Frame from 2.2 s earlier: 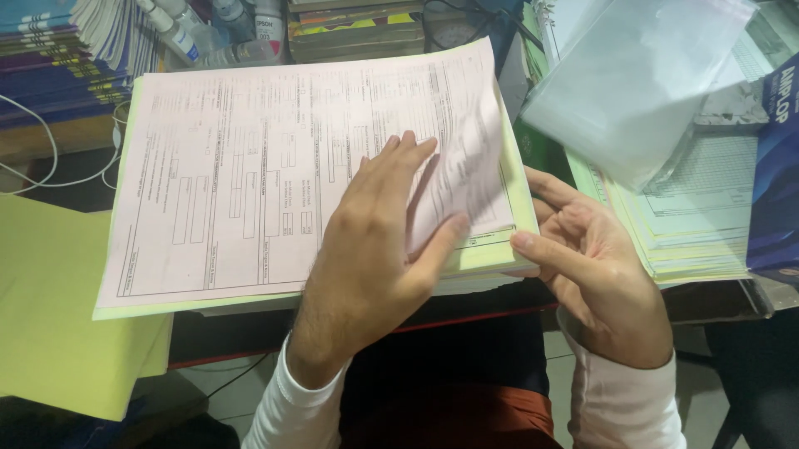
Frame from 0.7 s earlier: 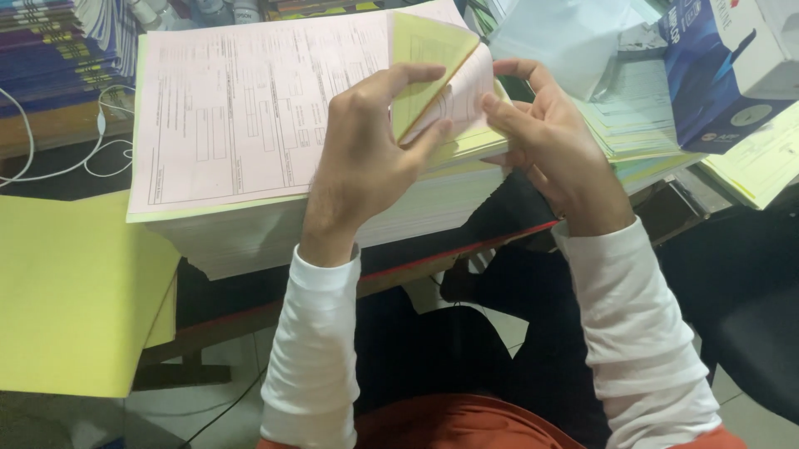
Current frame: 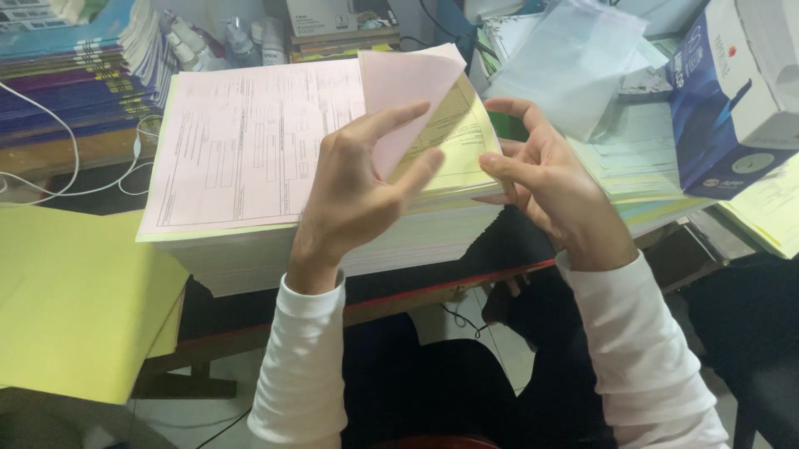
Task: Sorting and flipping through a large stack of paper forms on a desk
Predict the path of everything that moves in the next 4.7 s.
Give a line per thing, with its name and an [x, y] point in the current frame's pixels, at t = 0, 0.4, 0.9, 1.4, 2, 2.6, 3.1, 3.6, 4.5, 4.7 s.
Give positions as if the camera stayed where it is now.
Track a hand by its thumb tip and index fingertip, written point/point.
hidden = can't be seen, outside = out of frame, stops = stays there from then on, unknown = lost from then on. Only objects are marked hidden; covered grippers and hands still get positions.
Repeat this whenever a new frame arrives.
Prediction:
sheaf of pink and yellow paper forms: [312, 140] [325, 127] [341, 109] [343, 91] [346, 86] [335, 92] [340, 84] stops
left hand: [432, 155]/[427, 101] [413, 150]/[417, 69] [457, 152]/[447, 101] [455, 153]/[445, 108] [422, 110]/[420, 111] [428, 123]/[415, 131] [422, 117]/[389, 72] [435, 117]/[421, 94] [430, 122]/[403, 68] [433, 120]/[428, 97]
right hand: [481, 157]/[485, 109] [499, 146]/[486, 103] [491, 135]/[488, 93] [497, 128]/[495, 82] [496, 133]/[478, 105] [486, 140]/[466, 132] [486, 142]/[466, 134] [487, 141]/[465, 121] stops

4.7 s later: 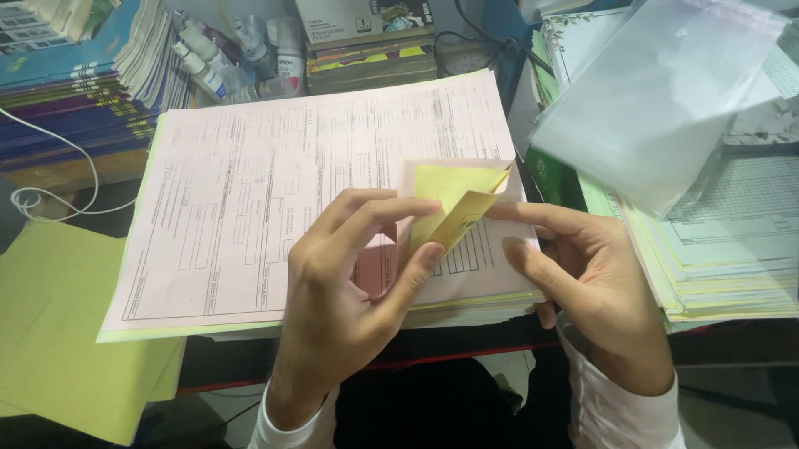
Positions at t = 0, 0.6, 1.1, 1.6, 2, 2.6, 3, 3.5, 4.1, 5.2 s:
left hand: [434, 244]/[428, 211] [425, 235]/[407, 214] [457, 268]/[446, 204] [433, 246]/[457, 222] [450, 267]/[446, 218] [466, 292]/[444, 215] [414, 258]/[432, 197] [437, 276]/[433, 182] [458, 272]/[454, 211] [439, 250]/[423, 241]
right hand: [512, 250]/[489, 213] [509, 249]/[497, 193] [517, 242]/[527, 185] [519, 236]/[510, 244] [516, 230]/[529, 256] [513, 227]/[539, 257] [522, 227]/[523, 252] [541, 236]/[501, 207] [515, 241]/[521, 190] [515, 245]/[532, 199]

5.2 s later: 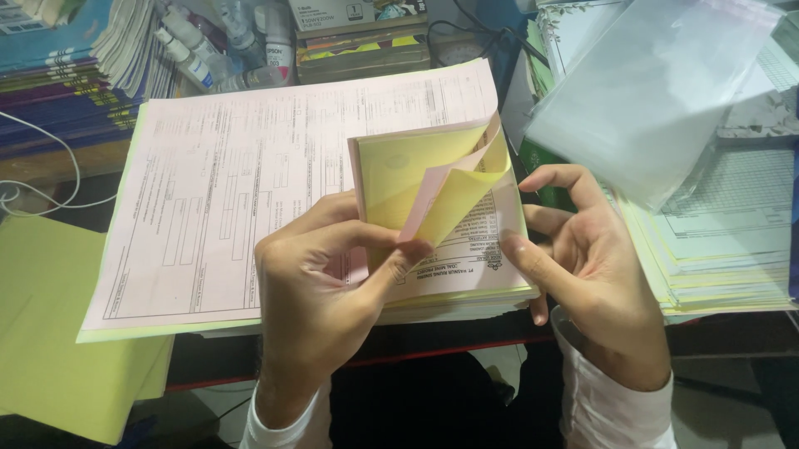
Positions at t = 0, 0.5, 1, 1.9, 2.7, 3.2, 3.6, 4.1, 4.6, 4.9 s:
left hand: [430, 245]/[414, 235] [397, 225]/[413, 218] [439, 269]/[410, 198] [460, 277]/[431, 212] [422, 252]/[453, 203] [394, 280]/[420, 173] [379, 245]/[393, 162] [436, 265]/[429, 191] [413, 275]/[401, 161] [381, 287]/[397, 154]
right hand: [508, 239]/[525, 192] [502, 231]/[495, 211] [511, 242]/[496, 199] [516, 231]/[511, 174] [511, 240]/[514, 174] [517, 234]/[515, 177] stops

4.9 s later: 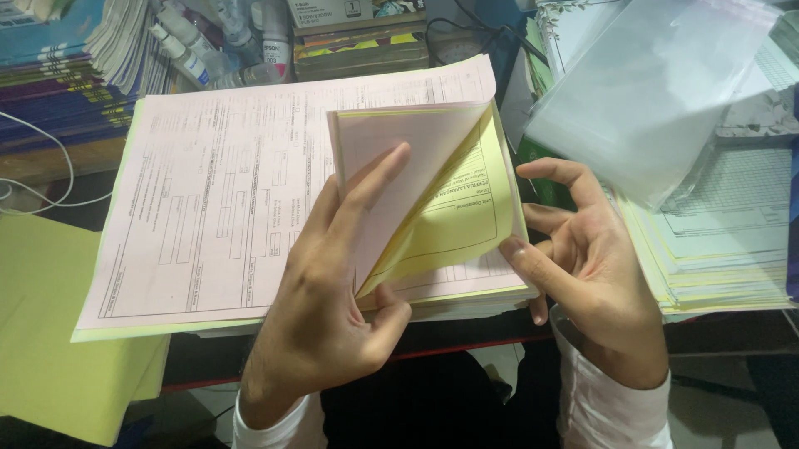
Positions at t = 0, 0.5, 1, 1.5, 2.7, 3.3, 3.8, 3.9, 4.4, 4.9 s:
left hand: [383, 286]/[399, 151] [392, 241]/[393, 167] [414, 248]/[417, 197] [407, 242]/[435, 208] [440, 247]/[432, 231] [448, 259]/[431, 244] [416, 285]/[431, 220] [448, 280]/[434, 218] [416, 235]/[404, 219] [466, 296]/[435, 220]
right hand: [509, 249]/[522, 176] [507, 253]/[516, 176] [505, 231]/[496, 240] [535, 221]/[515, 266] [506, 231]/[535, 262] [504, 235]/[498, 247] [505, 233]/[534, 264] [505, 232]/[537, 263] [510, 229]/[545, 261] [508, 228]/[544, 268]

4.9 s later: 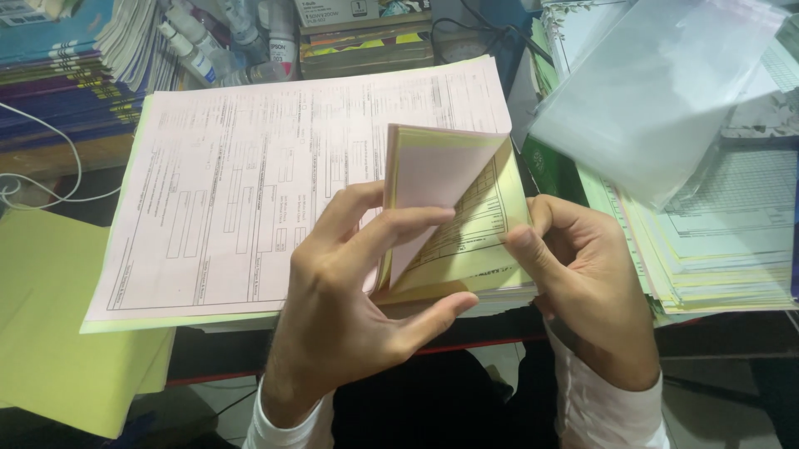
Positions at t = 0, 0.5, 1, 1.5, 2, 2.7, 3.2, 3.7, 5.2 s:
sheaf of pink and yellow paper forms: [307, 186] [305, 185] [306, 184] [305, 201] [363, 293] [359, 317] [354, 312] [370, 326] outside
left hand: [469, 291]/[439, 216] [416, 228]/[411, 222] [418, 236]/[406, 230] [382, 207]/[317, 139] outside [218, 437]/[132, 393] [191, 407]/[171, 413] [201, 387]/[177, 374] outside
right hand: [511, 225]/[547, 265] [516, 225]/[536, 261] [508, 227]/[533, 256] [569, 306]/[560, 240] outside/[471, 406] [531, 357]/[524, 297] [510, 347]/[533, 291] [511, 358]/[539, 321] [371, 443]/[386, 427]

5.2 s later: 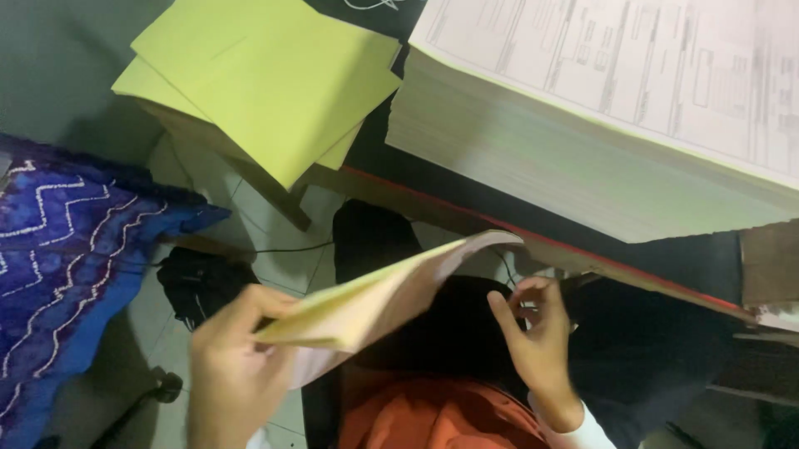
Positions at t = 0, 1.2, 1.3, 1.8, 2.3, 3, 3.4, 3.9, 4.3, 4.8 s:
sheaf of pink and yellow paper forms: [375, 306] [490, 258] [529, 251] [493, 238] [459, 263] [417, 256] [374, 265] [118, 190] [71, 97] [206, 49]
left hand: [313, 317]/[297, 323] [329, 259]/[294, 170] [352, 256]/[330, 160] [420, 255]/[384, 224] [375, 275]/[328, 255] [356, 250]/[334, 245] [293, 295]/[251, 248] [35, 239]/[32, 225] outside [93, 50]/[105, 74]
right hand: [502, 291]/[515, 287] [510, 292]/[490, 247] [535, 308]/[504, 250] [560, 250]/[562, 253] [519, 277]/[523, 267] [453, 273]/[462, 271] [441, 258]/[440, 258] [345, 244]/[343, 229] [281, 68]/[287, 12] [345, 2]/outside

